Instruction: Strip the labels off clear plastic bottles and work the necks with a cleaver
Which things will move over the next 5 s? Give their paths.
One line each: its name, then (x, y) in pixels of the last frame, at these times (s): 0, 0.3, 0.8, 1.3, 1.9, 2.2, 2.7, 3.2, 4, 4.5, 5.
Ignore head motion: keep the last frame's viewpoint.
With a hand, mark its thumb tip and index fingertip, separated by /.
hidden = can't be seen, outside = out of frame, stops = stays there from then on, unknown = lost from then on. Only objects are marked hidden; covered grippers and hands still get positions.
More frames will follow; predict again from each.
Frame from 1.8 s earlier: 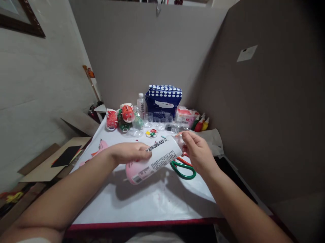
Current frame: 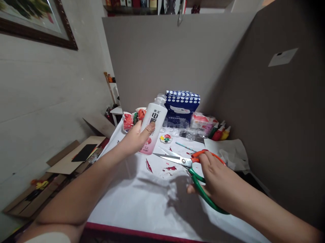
plastic bottle with white and pink label: (153, 126) (149, 122) (146, 119) (147, 120) (143, 115) (143, 113) (160, 131) (171, 145) (179, 142) (174, 145) (175, 145)
large scissors with green and orange handles: (190, 165) (187, 162) (187, 157) (189, 156) (188, 155) (192, 166) (201, 173) stops
left hand: (155, 123)/(154, 125) (152, 120)/(150, 120) (148, 114)/(151, 116) (148, 114)/(154, 117) (144, 110)/(151, 115) (140, 107)/(151, 111) (159, 123)/(169, 127) (169, 137)/(175, 146) (177, 162)/(172, 168) (169, 163)/(166, 170) (172, 166)/(164, 170)
right hand: (189, 181)/(195, 166) (182, 174)/(194, 160) (184, 168)/(196, 156) (187, 165)/(197, 156) (187, 163)/(197, 160) (191, 173)/(198, 173) (175, 159)/(171, 141) (173, 163)/(173, 148) (180, 156)/(181, 143) (177, 160)/(181, 142) (179, 160)/(183, 142)

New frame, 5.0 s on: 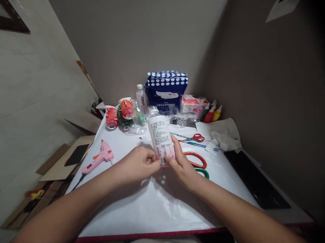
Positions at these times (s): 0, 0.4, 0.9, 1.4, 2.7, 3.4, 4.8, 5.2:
plastic bottle with white and pink label: (161, 138) (159, 139) (158, 140) (159, 138) (158, 147) (160, 144) (169, 138) (164, 141)
left hand: (159, 162)/(150, 169) (156, 166)/(149, 172) (156, 162)/(151, 171) (152, 158)/(146, 168) (151, 171)/(145, 182) (157, 162)/(151, 174) (162, 154)/(156, 166) (164, 165)/(159, 170)
right hand: (166, 155)/(169, 133) (163, 161)/(168, 135) (162, 157)/(165, 136) (164, 155)/(166, 136) (163, 165)/(156, 150) (164, 160)/(158, 149) (168, 155)/(166, 142) (162, 167)/(162, 144)

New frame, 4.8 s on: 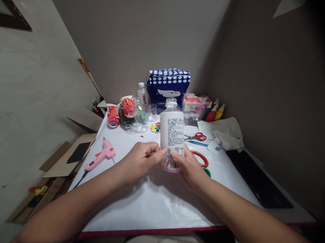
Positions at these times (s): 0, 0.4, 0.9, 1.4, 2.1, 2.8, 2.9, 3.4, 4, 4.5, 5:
plastic bottle with white and pink label: (172, 136) (167, 139) (168, 139) (184, 131) (166, 134) (164, 135) (165, 134) (165, 135) (174, 135) (173, 135) (169, 135)
pink strip of bottle label: hidden hidden hidden (160, 144) (152, 156) hidden hidden hidden (161, 156) (157, 153) hidden
left hand: (165, 151)/(158, 164) (166, 162)/(161, 167) (160, 162)/(151, 172) (150, 141)/(140, 149) (151, 145)/(155, 146) (157, 157)/(156, 169) (154, 155)/(152, 167) (161, 153)/(155, 167) (160, 147)/(142, 162) (156, 146)/(158, 157) (167, 153)/(161, 167)
right hand: (171, 152)/(168, 140) (164, 164)/(164, 142) (161, 160)/(164, 143) (194, 141)/(179, 142) (177, 148)/(166, 139) (166, 155)/(163, 144) (161, 161)/(163, 143) (163, 156)/(162, 143) (181, 158)/(165, 146) (174, 156)/(165, 145) (166, 161)/(164, 144)

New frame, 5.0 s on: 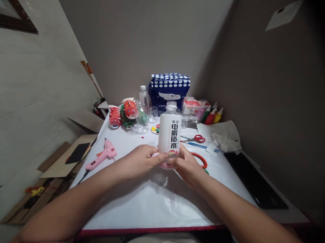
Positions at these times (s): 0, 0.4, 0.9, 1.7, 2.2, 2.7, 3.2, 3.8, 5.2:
plastic bottle with white and pink label: (170, 136) (169, 143) (173, 142) (162, 142) (155, 139) (142, 129) (132, 123) (131, 123) (126, 123)
large scissors with green and orange handles: (197, 162) (197, 162) (197, 162) (197, 162) (197, 162) (182, 163) (185, 159) (194, 159) (186, 155)
pink strip of bottle label: hidden hidden hidden (157, 175) (169, 161) (175, 154) hidden hidden (201, 184)
left hand: (168, 153)/(162, 166) (170, 161)/(161, 181) (161, 142)/(160, 153) (163, 148)/(167, 153) (162, 146)/(165, 138) (144, 132)/(148, 124) (132, 126)/(136, 117) (138, 130)/(137, 120) (141, 128)/(138, 122)
right hand: (167, 160)/(165, 144) (166, 163)/(160, 158) (184, 154)/(162, 150) (175, 143)/(159, 148) (168, 153)/(165, 143) (197, 171)/(194, 168) (199, 171)/(199, 166) (191, 176)/(195, 166) (185, 167)/(197, 159)

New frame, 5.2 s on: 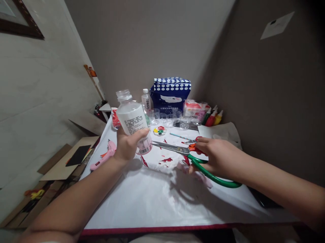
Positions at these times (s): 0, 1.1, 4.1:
plastic bottle with white and pink label: (134, 124) (148, 135) (166, 161)
large scissors with green and orange handles: (189, 154) (189, 161) (189, 161)
left hand: (148, 129)/(144, 123) (149, 132)/(155, 130) (167, 153)/(180, 153)
right hand: (188, 166)/(200, 158) (177, 155)/(173, 140) (181, 157)/(179, 160)

